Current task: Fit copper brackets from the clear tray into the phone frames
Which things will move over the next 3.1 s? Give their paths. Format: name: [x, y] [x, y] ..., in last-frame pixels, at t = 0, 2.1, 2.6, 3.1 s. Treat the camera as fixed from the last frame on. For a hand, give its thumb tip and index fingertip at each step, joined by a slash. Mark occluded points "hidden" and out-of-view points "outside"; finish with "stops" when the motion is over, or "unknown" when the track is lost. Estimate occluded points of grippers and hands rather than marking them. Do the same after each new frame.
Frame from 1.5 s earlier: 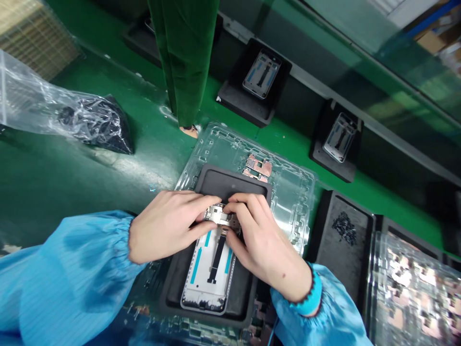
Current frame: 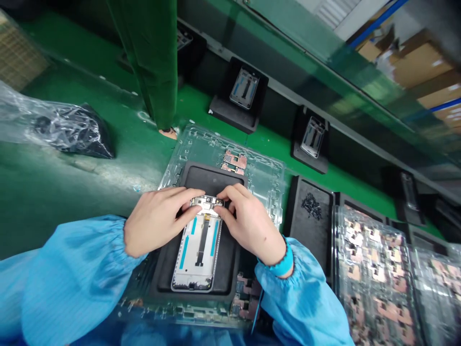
black tray with phone frame: [201, 235] [352, 145] [356, 160] [356, 160]
black tray with phone frame: hidden [361, 168] [366, 169] [378, 142]
left hand: [199, 204]/[203, 194] [323, 120]/[314, 113] [255, 115]/[245, 111] unknown
right hand: [218, 206]/[217, 202] [329, 173]/[375, 179] [342, 172]/[378, 177] [365, 147]/[373, 147]

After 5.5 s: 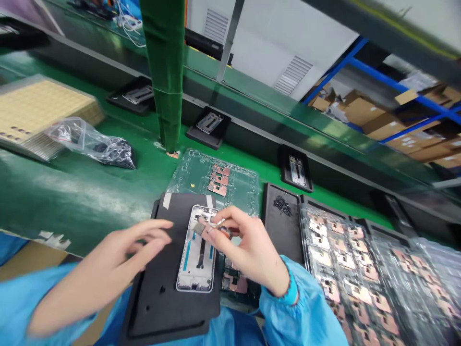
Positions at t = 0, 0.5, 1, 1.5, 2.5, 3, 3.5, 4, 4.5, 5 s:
copper bracket: [207, 228] [243, 197] [232, 202] [204, 211] stops
left hand: [171, 243]/[178, 232] [233, 201]/[230, 218] [204, 227]/[207, 217] [191, 259]/[217, 253] [193, 256]/[217, 251] [195, 253]/[215, 250] [192, 251]/[214, 251] [190, 253]/[213, 252] [191, 255]/[215, 246] [196, 267]/[210, 232]
right hand: [211, 229]/[214, 227] [235, 208]/[245, 196] [237, 205]/[232, 196] [204, 219]/[198, 212] [204, 221]/[201, 215] [206, 222]/[199, 212] [206, 221]/[202, 211] stops

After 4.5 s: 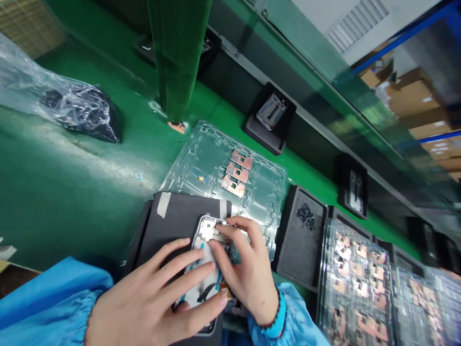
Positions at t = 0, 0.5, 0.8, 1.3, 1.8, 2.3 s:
taped black tray with phone frame: [187, 261] [187, 261] [187, 261] [187, 261] [187, 261] [178, 278]
left hand: [191, 294]/[229, 295] [196, 300]/[221, 260] [196, 299]/[215, 256] [192, 295]/[210, 252] [202, 277]/[216, 245] [162, 268]/[169, 235]
right hand: [217, 240]/[217, 228] [218, 241]/[217, 225] [220, 239]/[218, 227] [218, 238]/[218, 230] [241, 243]/[234, 226] [220, 295]/[224, 262]

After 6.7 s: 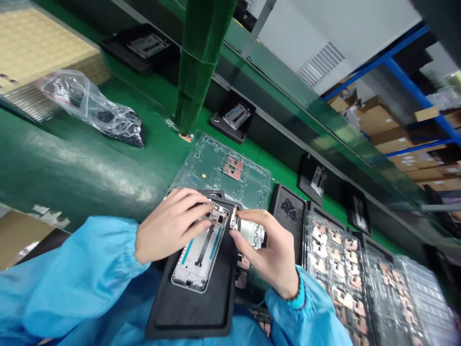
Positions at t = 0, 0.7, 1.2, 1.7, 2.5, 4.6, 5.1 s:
copper bracket: [234, 218] [238, 207] [213, 209] [211, 210] [212, 209] hidden hidden
left hand: [212, 220]/[216, 210] [212, 243]/[216, 227] [192, 261]/[214, 259] [196, 258]/[213, 258] [195, 257]/[216, 260] unknown
right hand: [234, 229]/[237, 218] [236, 214]/[239, 202] [215, 221]/[210, 209] [214, 223]/[210, 210] [214, 223]/[208, 207] [288, 169]/[285, 164] [228, 176]/[231, 171]

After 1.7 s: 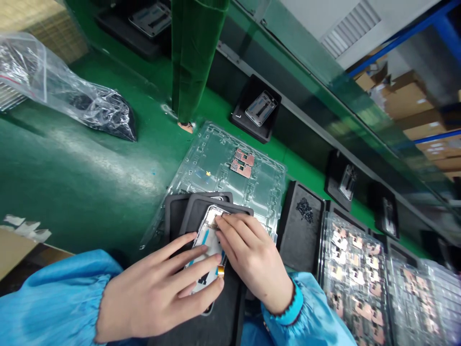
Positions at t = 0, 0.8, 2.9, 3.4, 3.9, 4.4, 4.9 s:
black tray with phone frame: [257, 109] [257, 109] hidden hidden [207, 271] stops
copper bracket: [241, 168] [241, 168] hidden [240, 166] [255, 181] [257, 235] [285, 237]
right hand: [221, 235]/[215, 219] [220, 234]/[213, 215] [310, 164]/[306, 158] [237, 173]/[240, 167] [249, 195]/[252, 185] [262, 252]/[276, 242] [279, 246]/[291, 239]

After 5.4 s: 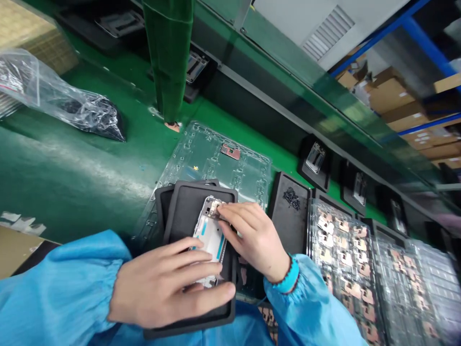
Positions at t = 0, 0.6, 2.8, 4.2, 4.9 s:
black tray with phone frame: [198, 258] [198, 258] [209, 226] [296, 154] [296, 154]
copper bracket: [218, 210] [214, 207] [240, 192] hidden hidden
small black rubber piece: hidden hidden [290, 201] [284, 253] [268, 251]
left hand: [205, 281]/[231, 283] [208, 282]/[233, 282] [215, 183]/[200, 165] [246, 254]/[239, 248] [258, 248]/[261, 249]
right hand: [223, 221]/[217, 210] [219, 222]/[212, 208] [295, 208]/[290, 209] [292, 253]/[297, 246] [271, 251]/[282, 250]

